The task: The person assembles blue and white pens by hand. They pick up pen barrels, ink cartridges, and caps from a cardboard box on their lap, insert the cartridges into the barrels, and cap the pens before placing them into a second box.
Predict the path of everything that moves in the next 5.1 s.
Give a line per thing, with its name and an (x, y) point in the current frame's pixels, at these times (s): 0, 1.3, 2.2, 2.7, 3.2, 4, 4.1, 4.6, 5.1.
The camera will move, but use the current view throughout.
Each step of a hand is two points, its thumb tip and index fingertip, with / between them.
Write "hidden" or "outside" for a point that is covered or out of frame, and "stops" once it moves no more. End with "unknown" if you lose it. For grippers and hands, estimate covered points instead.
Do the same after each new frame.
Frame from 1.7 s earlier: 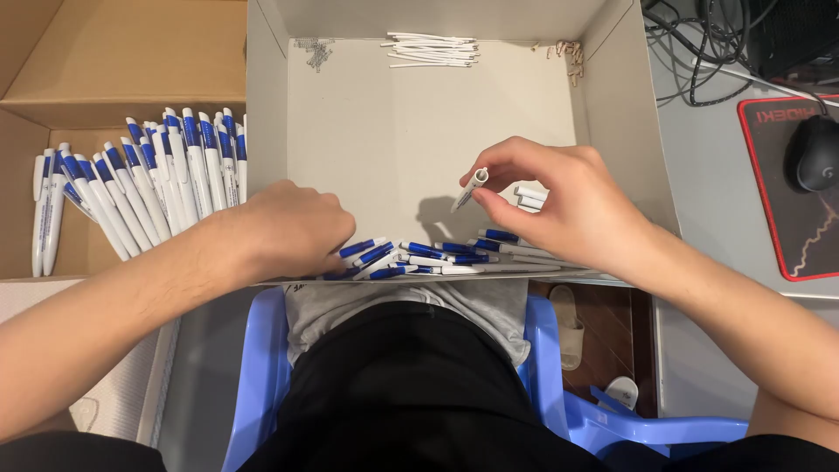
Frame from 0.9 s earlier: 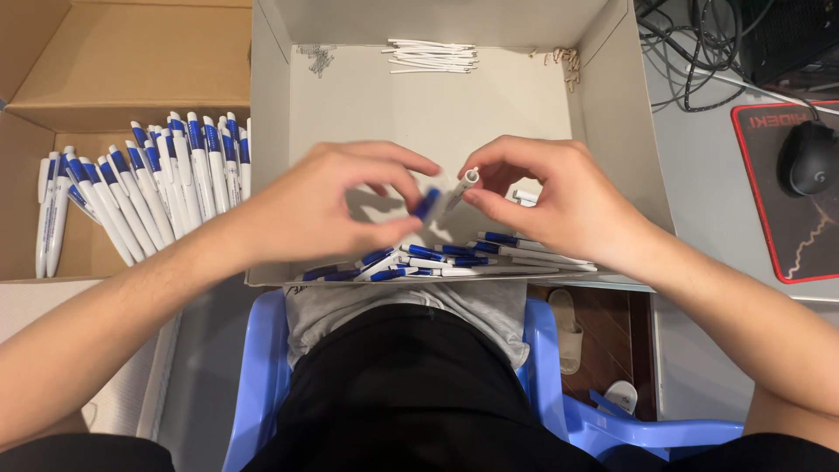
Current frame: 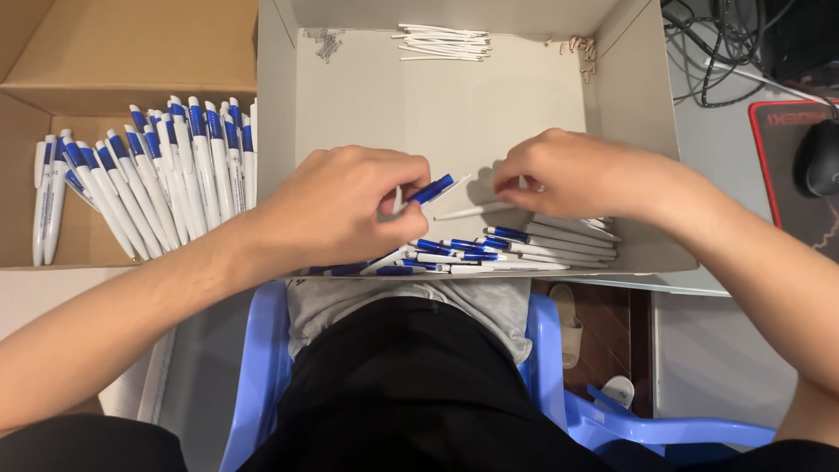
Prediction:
white pen barrel: (477, 210) (475, 175) (415, 211) (390, 195) (391, 195) (442, 201) (442, 198) (439, 201) (433, 198)
blue pen cap: (431, 190) (440, 183) (421, 243) (399, 224) (402, 223) (459, 228) (459, 227) (453, 229) (449, 227)
left hand: (404, 209)/(392, 218) (434, 204)/(441, 196) (407, 258)/(417, 237) (387, 241)/(396, 218) (390, 238)/(401, 219) (453, 239)/(447, 220) (453, 236)/(447, 216) (446, 239)/(440, 222) (437, 236)/(437, 216)
right hand: (511, 194)/(503, 205) (459, 193)/(457, 175) (597, 62)/(594, 71) (620, 79)/(602, 86) (612, 80)/(594, 85) (482, 223)/(486, 215) (482, 219)/(484, 214) (476, 221)/(476, 216) (469, 228)/(471, 219)

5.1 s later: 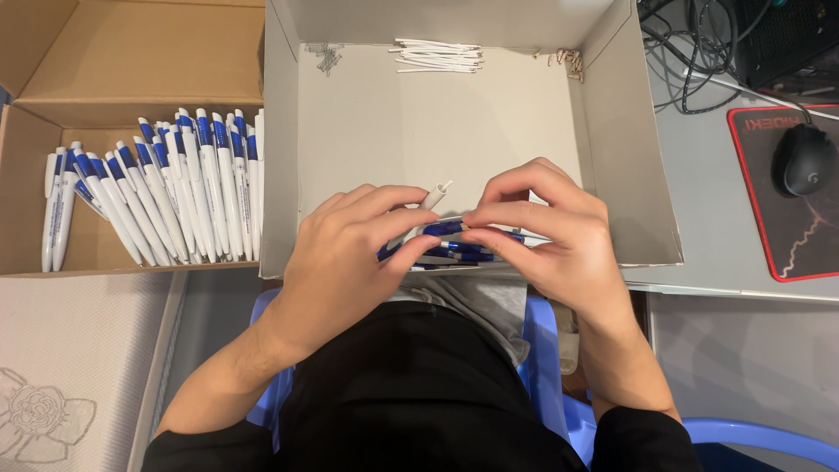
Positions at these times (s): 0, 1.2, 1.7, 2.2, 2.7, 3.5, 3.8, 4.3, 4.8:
white pen barrel: (429, 202) (424, 200) (412, 194) (430, 201) (434, 206) (432, 210) (434, 210) (432, 207) (425, 204)
blue pen cap: (444, 228) (440, 224) (483, 216) (488, 190) (478, 206) (477, 204) (475, 209) (464, 202) (471, 200)
left hand: (433, 238)/(433, 219) (430, 237)/(429, 219) (436, 233)/(419, 212) (406, 207)/(429, 188) (415, 213)/(437, 191) (416, 220)/(432, 205) (421, 218)/(435, 205) (418, 219)/(433, 198) (413, 217)/(427, 194)
right hand: (463, 228)/(465, 220) (459, 226)/(448, 207) (494, 210)/(489, 193) (476, 194)/(470, 183) (463, 214)/(457, 196) (475, 209)/(455, 190) (474, 218)/(458, 197) (476, 207)/(458, 201) (483, 206)/(472, 192)

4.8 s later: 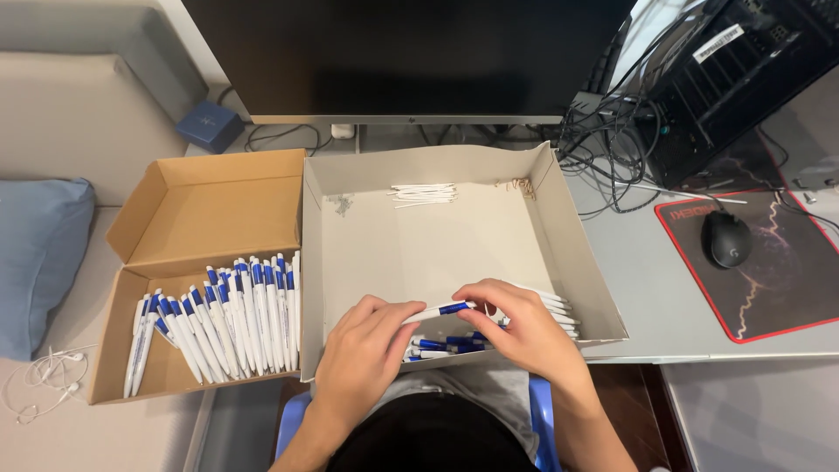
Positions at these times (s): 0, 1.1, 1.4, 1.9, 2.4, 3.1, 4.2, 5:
right hand: (462, 312)/(454, 302) (458, 308)/(452, 300) (458, 303)/(464, 326) (458, 304)/(459, 318) (457, 303)/(451, 311) (453, 308)/(449, 301) (449, 310)/(445, 299) (454, 299)/(455, 313)

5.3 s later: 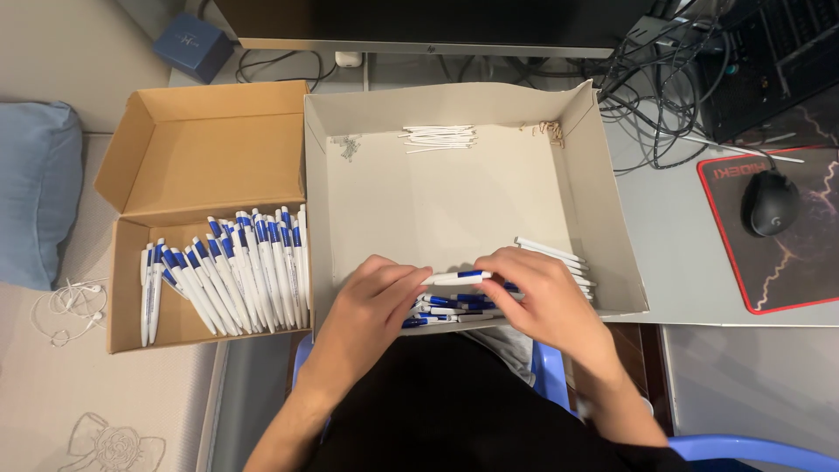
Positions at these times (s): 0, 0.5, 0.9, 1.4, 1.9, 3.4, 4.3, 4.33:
white pen barrel: (439, 279) (440, 271) (424, 266) hidden hidden hidden hidden hidden
blue pen cap: (471, 275) (474, 268) (460, 262) hidden hidden hidden hidden hidden
white pen barrel: hidden hidden (536, 242) (536, 242) (536, 242) (535, 212) (515, 229) (518, 228)
thin white ink cartridge: hidden hidden hidden hidden hidden (454, 161) (461, 249) (462, 250)
left hand: (420, 286)/(432, 276) (422, 277)/(431, 275) (413, 275)/(416, 268) (245, 283)/(237, 277) (247, 287)/(229, 273) (407, 162)/(403, 165) (419, 272)/(433, 265) (419, 271)/(434, 266)
right hand: (481, 278)/(470, 276) (475, 275)/(464, 263) (478, 279)/(464, 249) (558, 238)/(552, 239) (550, 250)/(552, 253) (531, 224)/(532, 216) (485, 241)/(464, 241) (487, 242)/(465, 239)

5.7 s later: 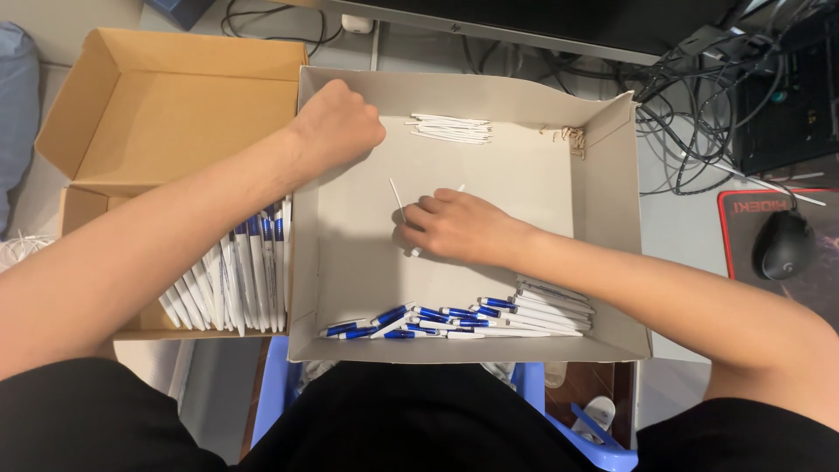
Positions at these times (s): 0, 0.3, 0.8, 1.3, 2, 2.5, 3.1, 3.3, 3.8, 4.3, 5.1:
white pen barrel: (418, 249) (415, 249) (501, 221) (543, 229) (526, 280) (531, 287) (518, 288) (523, 291) (503, 298) (511, 269) (528, 251)
thin white ink cartridge: (400, 202) (427, 206) (479, 213) (494, 215) (482, 261) (487, 264) (477, 265) (484, 265) (468, 272) (459, 279) (469, 260)
small silver spring: hidden hidden hidden (432, 193) (451, 258) (454, 260) (453, 263) (464, 262) hidden hidden (499, 279)
left hand: (332, 124)/(340, 150) (343, 128)/(343, 145) (354, 124)/(355, 129) (435, 192)/(429, 185) (443, 259)/(451, 251) (445, 259)/(453, 254) (460, 273)/(473, 258) (458, 279)/(472, 256) (452, 278)/(469, 280) (445, 280)/(462, 278) (472, 262)/(471, 257)
right hand: (418, 227)/(408, 225) (416, 220)/(426, 232) (500, 228)/(482, 211) (510, 223)/(498, 216) (492, 260)/(474, 264) (496, 264)/(479, 266) (483, 264)/(466, 266) (491, 266)/(473, 270) (482, 269)/(473, 282) (474, 289)/(464, 295) (487, 252)/(497, 287)

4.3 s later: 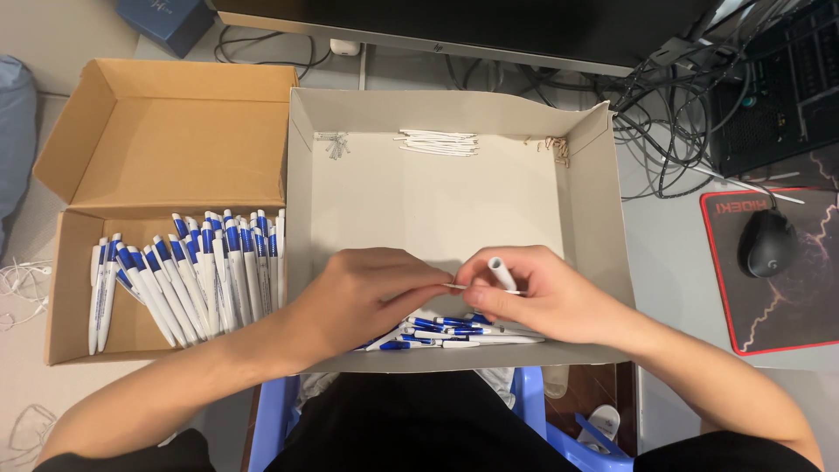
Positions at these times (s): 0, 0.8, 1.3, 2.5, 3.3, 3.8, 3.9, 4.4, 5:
white pen barrel: (503, 275) (518, 257) (508, 232) (480, 272) (428, 275) (399, 274) (400, 281) (435, 290) (456, 308)
thin white ink cartridge: (454, 286) (461, 266) (411, 228) hidden hidden hidden hidden hidden hidden
small silver spring: hidden (490, 283) (418, 209) hidden hidden hidden hidden hidden hidden
left hand: (440, 288)/(456, 285) (465, 268)/(463, 263) (415, 243)/(416, 234) (442, 292)/(463, 234) (421, 286)/(431, 276) (382, 284)/(390, 285) (383, 288)/(389, 290) (403, 293)/(414, 292) (418, 307)/(433, 302)
right hand: (468, 296)/(460, 302) (479, 259)/(491, 293) (513, 243)/(503, 242) (472, 276)/(467, 271) (472, 272)/(460, 253) (550, 151)/(548, 148) (549, 152)/(546, 149) (526, 162)/(529, 155) (528, 205)/(543, 230)

